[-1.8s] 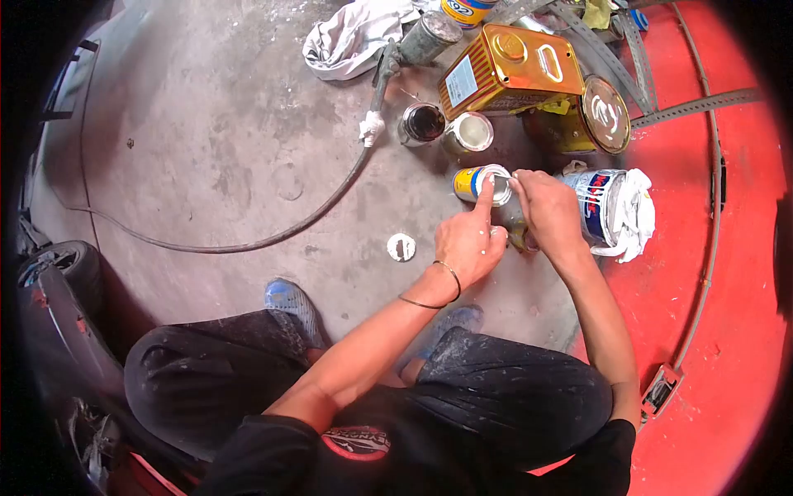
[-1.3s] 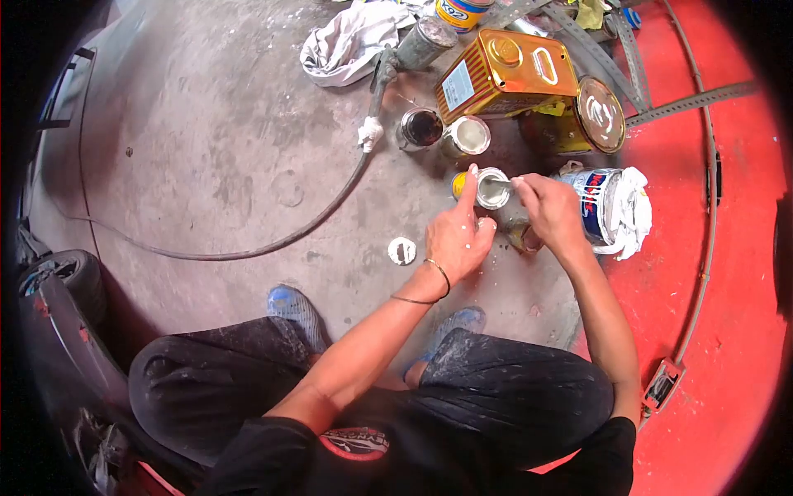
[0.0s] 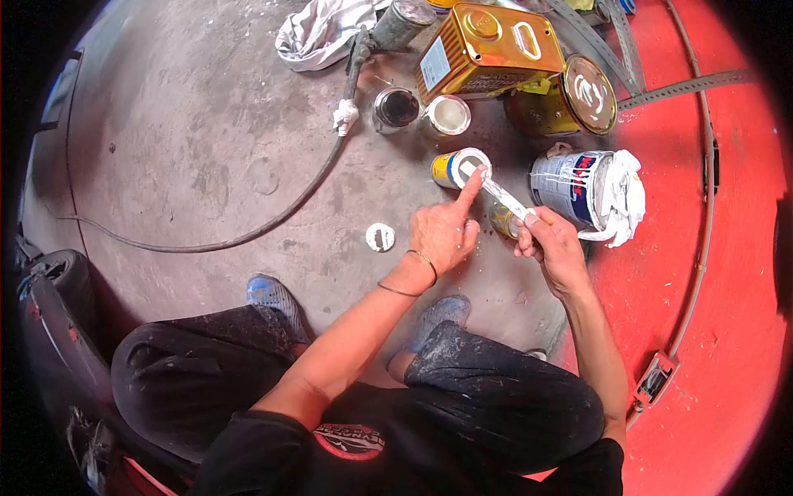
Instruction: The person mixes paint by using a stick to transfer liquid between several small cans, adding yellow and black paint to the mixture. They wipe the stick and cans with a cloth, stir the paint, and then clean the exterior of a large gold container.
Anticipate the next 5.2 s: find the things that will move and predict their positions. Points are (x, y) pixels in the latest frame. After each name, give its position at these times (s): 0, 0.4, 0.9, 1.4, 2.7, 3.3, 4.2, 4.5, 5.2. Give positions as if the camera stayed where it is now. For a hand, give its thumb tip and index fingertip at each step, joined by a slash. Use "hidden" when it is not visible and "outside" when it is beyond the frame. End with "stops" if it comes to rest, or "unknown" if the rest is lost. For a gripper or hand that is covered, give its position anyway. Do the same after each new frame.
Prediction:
flat metal stirring stick: (502, 195) (501, 185) (500, 180) (474, 178) (505, 196) (504, 186) (491, 180) (499, 192) (501, 197)
left hand: (467, 224)/(481, 168) (488, 242)/(485, 176) (485, 239)/(486, 184) (457, 205)/(443, 148) (466, 229)/(479, 174) (472, 221)/(472, 163) (455, 216)/(450, 157) (475, 236)/(485, 176) (473, 228)/(467, 165)
right hand: (528, 216)/(518, 229) (529, 206)/(519, 217) (516, 196)/(519, 201) (477, 181)/(485, 181) (533, 215)/(519, 225) (531, 211)/(529, 211) (513, 180)/(512, 192) (527, 198)/(522, 211) (533, 203)/(527, 217)

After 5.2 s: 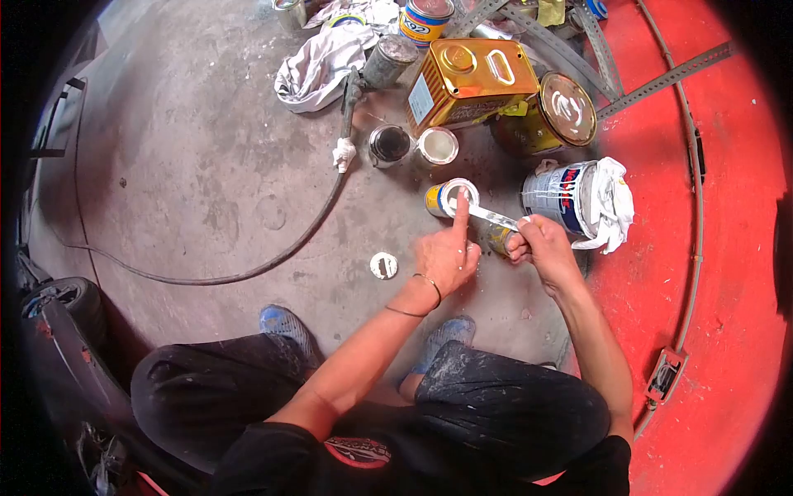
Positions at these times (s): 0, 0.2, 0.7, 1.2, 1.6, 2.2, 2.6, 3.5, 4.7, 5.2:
left hand: (468, 249)/(457, 191) (472, 263)/(464, 204) (452, 248)/(439, 196) (448, 242)/(438, 185) (451, 238)/(438, 187) (473, 258)/(487, 208) (463, 250)/(472, 200) (422, 209)/(450, 189) (462, 260)/(466, 204) (462, 254)/(465, 212)
right hand: (521, 219)/(516, 233) (515, 208)/(510, 222) (473, 198)/(479, 194) (479, 202)/(484, 205) (501, 227)/(502, 243) (510, 228)/(503, 241) (527, 241)/(516, 253) (467, 203)/(476, 200) (512, 220)/(510, 234) (508, 219)/(510, 233)

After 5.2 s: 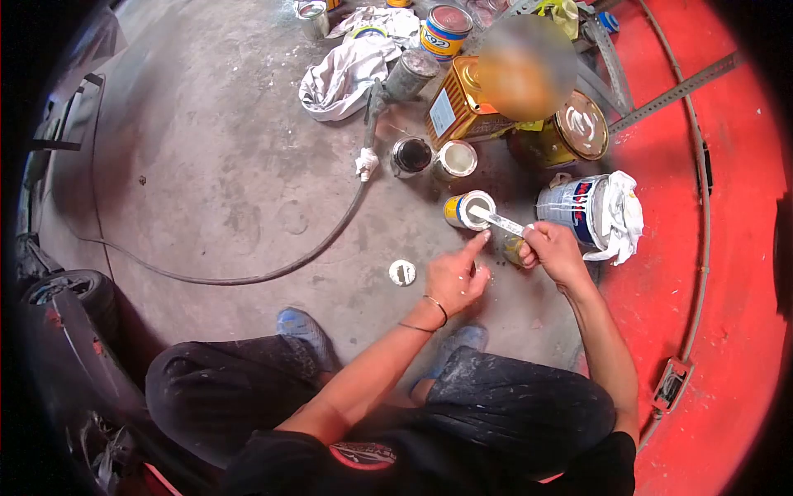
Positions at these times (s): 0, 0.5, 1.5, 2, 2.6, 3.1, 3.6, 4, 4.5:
left hand: (480, 263)/(483, 223) (460, 230)/(459, 189) (493, 275)/(499, 218) (475, 263)/(478, 210) (494, 272)/(487, 212) (468, 263)/(460, 212) (465, 259)/(453, 208) (468, 263)/(455, 212) (494, 275)/(487, 218)
right hand: (524, 231)/(525, 243) (487, 221)/(491, 218) (530, 233)/(518, 241) (545, 244)/(531, 247) (531, 235)/(522, 248) (484, 218)/(487, 213) (474, 223)/(478, 216) (520, 225)/(518, 239) (527, 232)/(517, 246)

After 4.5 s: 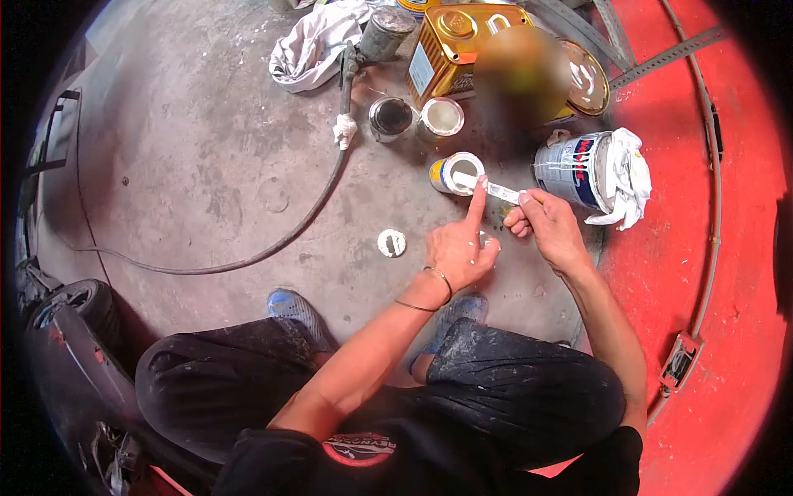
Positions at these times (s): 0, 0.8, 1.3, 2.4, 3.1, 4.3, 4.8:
flat metal stirring stick: (492, 188) (489, 186) (486, 189) (480, 171) (474, 175) (498, 183) hidden
left hand: (489, 243)/(477, 179) (476, 228)/(453, 169) (486, 242)/(492, 179) (466, 212)/(458, 159) (433, 197)/(454, 169) (480, 246)/(473, 188) (412, 153)/(385, 104)
right hand: (522, 194)/(512, 210) (523, 187)/(514, 204) (516, 192)/(510, 210) (497, 176)/(509, 175) (472, 180)/(480, 175) (527, 194)/(517, 207) (479, 169)/(487, 168)

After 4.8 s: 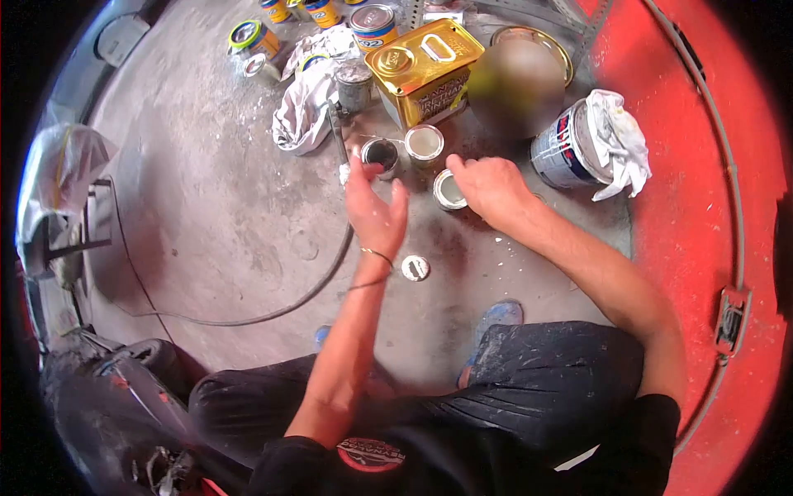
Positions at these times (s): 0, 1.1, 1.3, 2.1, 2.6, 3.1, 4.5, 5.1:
small open silver can of off-white paint: (424, 145) (424, 145) (424, 145) (424, 145) (424, 145) (424, 145) (388, 160) (417, 171)
left hand: (395, 183)/(356, 150) (381, 150)/(364, 134) (382, 163)/(367, 149) (384, 132)/(375, 122) (376, 132)/(374, 112) (385, 167)/(384, 136) (405, 180)/(360, 138) (421, 196)/(394, 135)
right hand: (459, 180)/(468, 177) (460, 189)/(467, 181) (463, 187)/(471, 180) (466, 183)/(474, 176) (469, 196)/(476, 189) (457, 193)/(463, 187) (543, 164)/(540, 176) (553, 172)/(549, 182)

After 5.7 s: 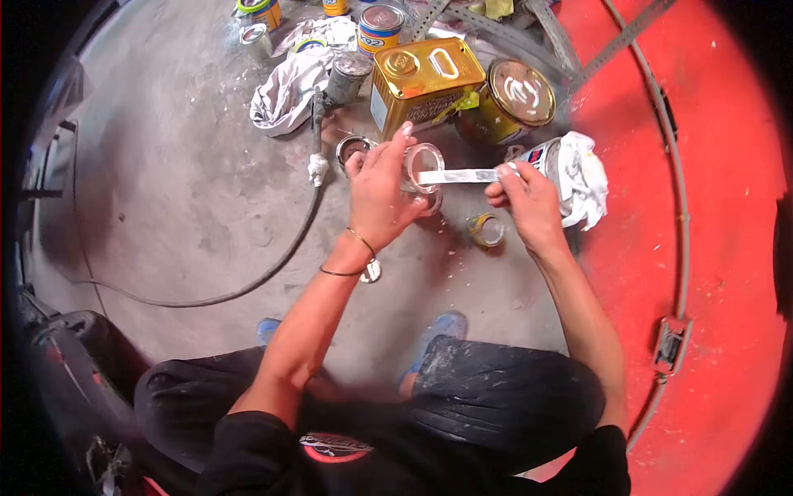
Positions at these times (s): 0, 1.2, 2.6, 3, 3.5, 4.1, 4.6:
flat metal stirring stick: (462, 176) (479, 149) (562, 133) (528, 141) (478, 180) hidden hidden
small open silver can of off-white paint: (423, 167) (453, 162) (455, 138) (446, 142) (401, 133) (407, 154) (413, 156)
left hand: (419, 197)/(408, 124) (450, 199)/(436, 96) (458, 174)/(431, 78) (446, 178)/(429, 89) (408, 159)/(394, 94) (409, 174)/(409, 127) (411, 174)/(426, 132)
right hand: (501, 169)/(494, 177) (511, 155)/(520, 143) (635, 145)/(617, 153) (601, 144)/(583, 156) (521, 171)/(517, 184) (429, 200)/(435, 195) (442, 200)/(439, 193)

